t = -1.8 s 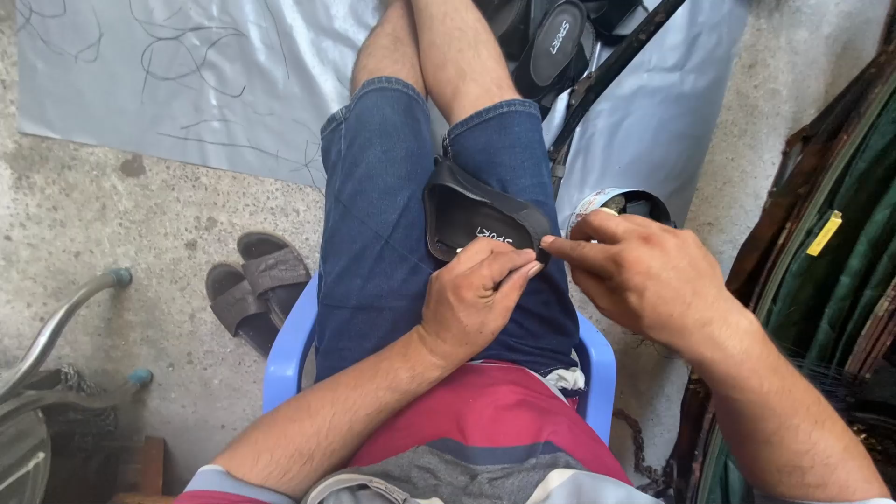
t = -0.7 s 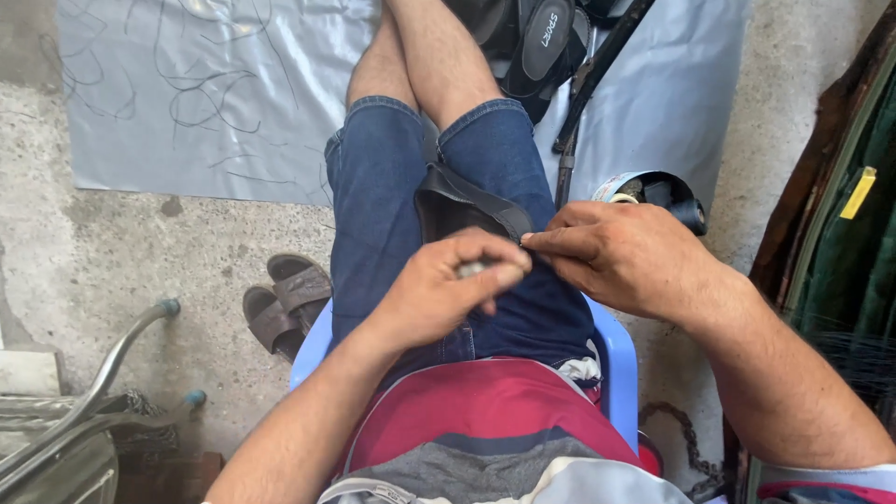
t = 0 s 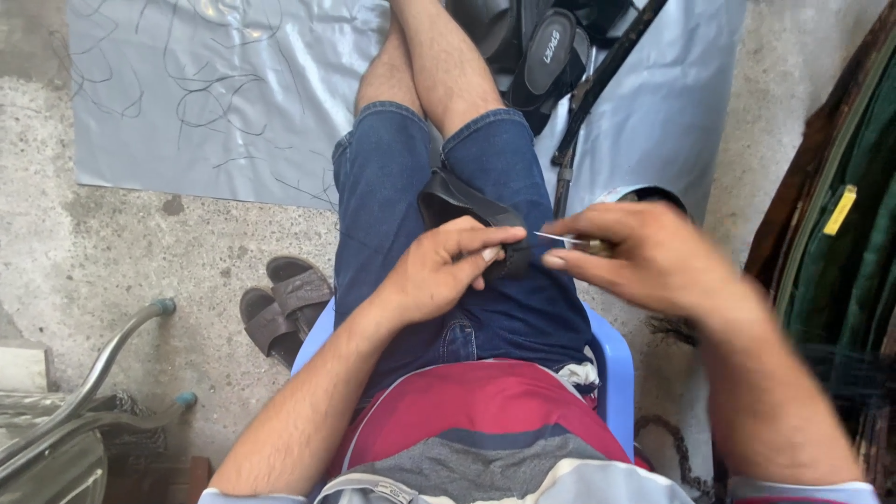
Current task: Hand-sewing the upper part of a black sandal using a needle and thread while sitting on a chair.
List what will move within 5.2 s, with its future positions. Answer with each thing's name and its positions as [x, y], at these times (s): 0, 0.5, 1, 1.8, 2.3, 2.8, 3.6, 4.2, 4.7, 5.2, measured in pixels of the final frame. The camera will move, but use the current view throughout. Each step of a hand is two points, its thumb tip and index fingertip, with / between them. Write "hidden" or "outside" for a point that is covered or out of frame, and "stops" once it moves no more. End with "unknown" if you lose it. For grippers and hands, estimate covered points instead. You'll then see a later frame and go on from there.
black slide sandal: [469, 210] [467, 222] [463, 218] [466, 228] [469, 226] [454, 228] [445, 226] [442, 218] [448, 213] [454, 205]
brass-handled sewing awl: [582, 242] [569, 234] [525, 269] [565, 236] [573, 248] [547, 261] [581, 188] [510, 279] [523, 272] [537, 262]
black sewing thread: hidden [525, 237] [478, 269] [522, 242] [458, 234] [449, 237] hidden hidden hidden [370, 280]
left hand: [496, 254]/[522, 232] [482, 284]/[484, 218] [474, 287]/[462, 210] [448, 284]/[458, 288] [479, 264]/[473, 241] [485, 297]/[455, 227] [216, 233]/[250, 212] [479, 300]/[471, 268] [490, 288]/[487, 257] [510, 277]/[508, 248]
right hand: [550, 267]/[542, 238] [534, 243]/[532, 253] [490, 276]/[483, 259] [528, 247]/[529, 237] [528, 255]/[522, 250] [509, 269]/[516, 272] [582, 208]/[562, 168] [526, 292]/[501, 277] [541, 284]/[516, 271] [550, 277]/[528, 259]

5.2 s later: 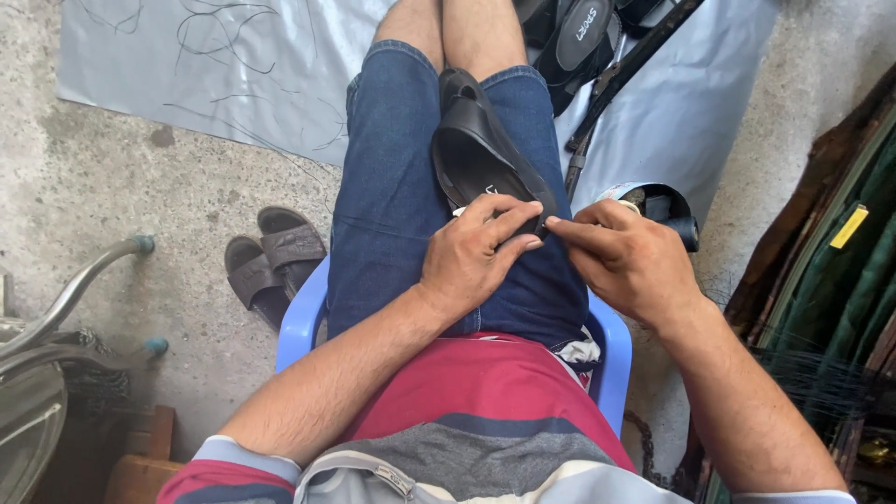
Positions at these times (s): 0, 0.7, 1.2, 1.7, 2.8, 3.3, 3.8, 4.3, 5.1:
brass-handled sewing awl: [563, 230] [562, 232] [558, 235] [553, 238] [581, 234] [539, 254] [541, 251] [557, 245] [580, 236]
black sewing thread: [385, 230] [385, 230] [404, 224] [387, 223] [555, 224] [472, 250] [494, 243] [499, 240] [508, 236]
left hand: [536, 239]/[538, 208] [525, 250]/[525, 226] [507, 283]/[512, 274] [516, 244]/[548, 212] [489, 268]/[487, 194] [495, 274]/[491, 190] [479, 261]/[491, 208] [454, 234]/[456, 212] [458, 311]/[472, 328]
right hand: [574, 246]/[553, 226] [564, 244]/[551, 229] [559, 246]/[543, 232] [557, 257]/[540, 233] [553, 233]/[548, 248] [504, 252]/[494, 237] [510, 252]/[499, 235] [800, 184]/[803, 212] [546, 237]/[545, 234]

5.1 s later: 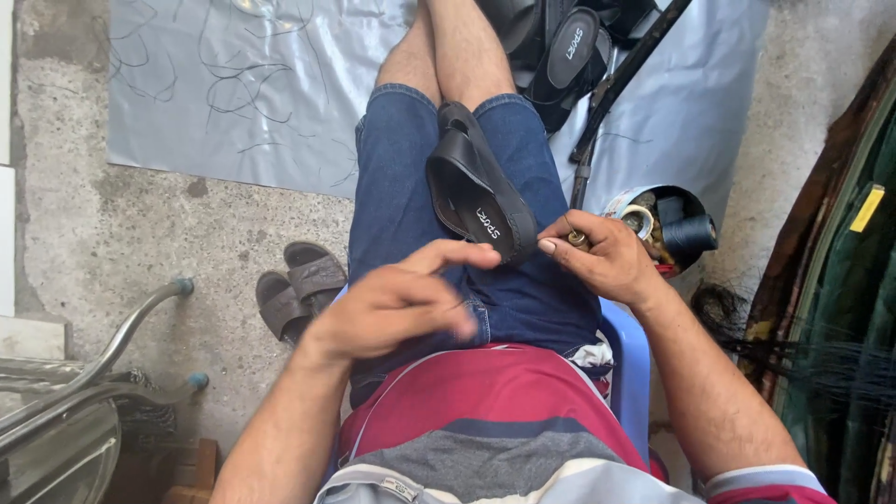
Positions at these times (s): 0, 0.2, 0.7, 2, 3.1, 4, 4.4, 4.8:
brass-handled sewing awl: [577, 239] [574, 241] [582, 242] [549, 237] [553, 233] [539, 257] [589, 242] [578, 242]
black sewing thread: [503, 245] [505, 244] [472, 225] hidden hidden hidden hidden hidden
left hand: [454, 316]/[469, 330] [493, 295]/[500, 252] [502, 264]/[492, 215] [520, 255]/[509, 211] [532, 253]/[518, 206] [497, 253]/[505, 235] [508, 252]/[527, 235] [493, 277]/[499, 213]
right hand: [543, 244]/[543, 241] [546, 249]/[539, 244] [547, 254]/[551, 253] [568, 248]/[537, 234] [558, 243]/[544, 228] [543, 270]/[528, 255] [602, 267]/[571, 242] [538, 250]/[537, 238]

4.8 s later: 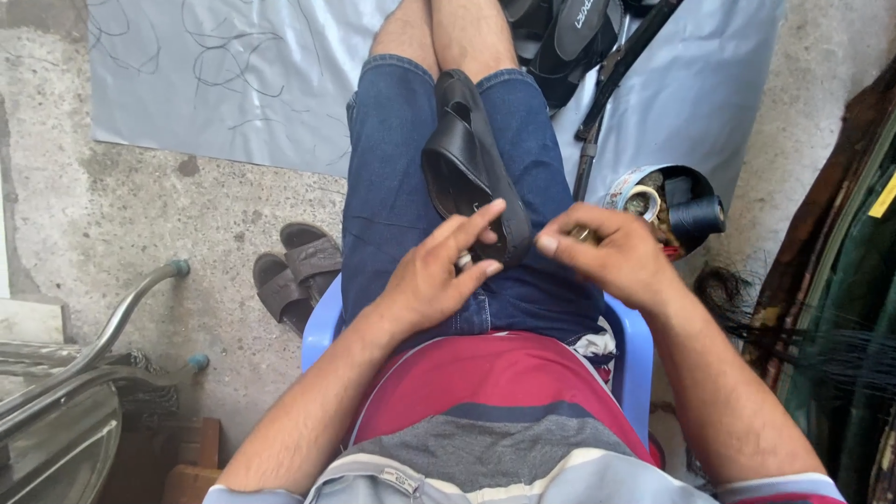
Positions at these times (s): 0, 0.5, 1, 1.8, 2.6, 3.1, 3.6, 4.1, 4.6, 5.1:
brass-handled sewing awl: [582, 234] [552, 256] [569, 250] [590, 243] [569, 208] [537, 245] [549, 240] [547, 239] [545, 240] [528, 257]
black sewing thread: hidden hidden hidden [477, 234] hidden hidden hidden [376, 146] hidden hidden
left hand: [494, 270]/[500, 203] [475, 292]/[479, 214] [453, 232]/[454, 205] [489, 295]/[491, 237] [370, 206]/[383, 201] [497, 266]/[497, 220] [525, 252]/[514, 206] [520, 253]/[509, 210] [509, 259]/[504, 241] [484, 293]/[487, 263]
right hand: [540, 242]/[540, 230] [510, 270]/[499, 265] [753, 188]/[736, 187] [558, 261]/[545, 244] [569, 217]/[541, 203] [547, 255]/[522, 242] [560, 259]/[538, 240] [554, 248]/[532, 235] [547, 252]/[531, 237] [532, 268]/[515, 257]

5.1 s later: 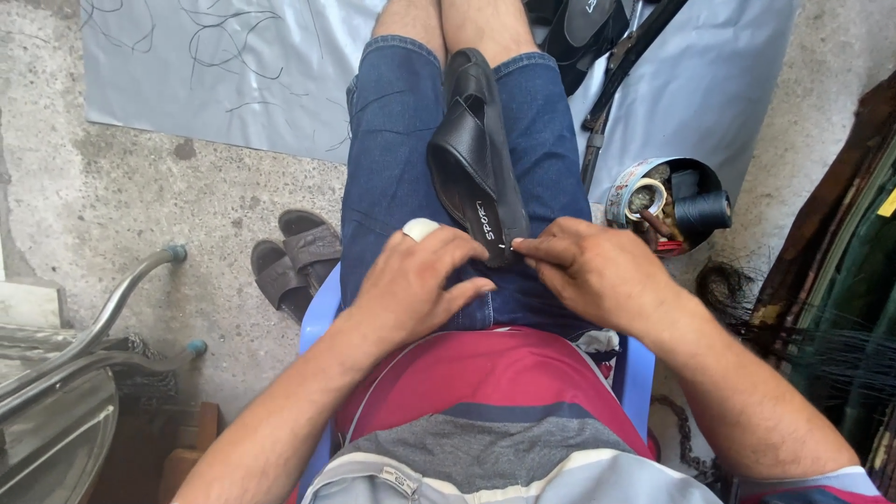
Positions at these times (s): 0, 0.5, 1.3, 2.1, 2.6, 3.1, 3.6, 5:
brass-handled sewing awl: [532, 251] [535, 249] [597, 235] [568, 260] [582, 225] [592, 240] [574, 241] [535, 239]
black sewing thread: hidden hidden [380, 210] [444, 216] [480, 219] hidden hidden hidden
left hand: [486, 287]/[489, 256] [478, 286]/[483, 282] [503, 243]/[528, 229] [497, 273]/[503, 214] [471, 236]/[475, 219] [466, 262]/[480, 249] [453, 309]/[466, 306] [494, 261]/[491, 215]
right hand: [535, 262]/[518, 250] [533, 260]/[520, 249] [612, 256]/[580, 227] [541, 262]/[540, 268] [546, 223]/[554, 224] [570, 228]/[572, 180] [537, 240]/[536, 234] [544, 246]/[517, 236]

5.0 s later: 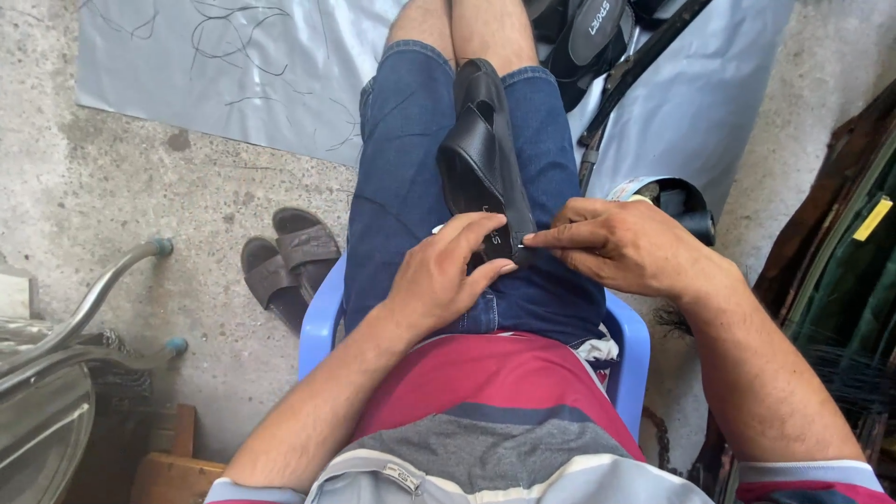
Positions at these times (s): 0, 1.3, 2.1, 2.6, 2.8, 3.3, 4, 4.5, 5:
brass-handled sewing awl: [546, 245] [520, 258] [524, 250] [533, 250] [530, 249] [572, 254] [509, 265] [849, 185] [561, 243]
left hand: [504, 265]/[504, 220] [492, 262]/[504, 225] [485, 271]/[491, 265] [501, 261]/[512, 251] [485, 257]/[504, 227] [480, 250]/[508, 224] [483, 272]/[477, 206] [474, 262]/[478, 239] [442, 302]/[462, 317]
right hand: [555, 252]/[529, 241] [518, 274]/[506, 257] [523, 257]/[513, 250] [524, 257]/[515, 245] [525, 258]/[515, 246] [541, 261]/[534, 240] [489, 272]/[482, 255] [831, 169]/[827, 137] [529, 247]/[526, 238]

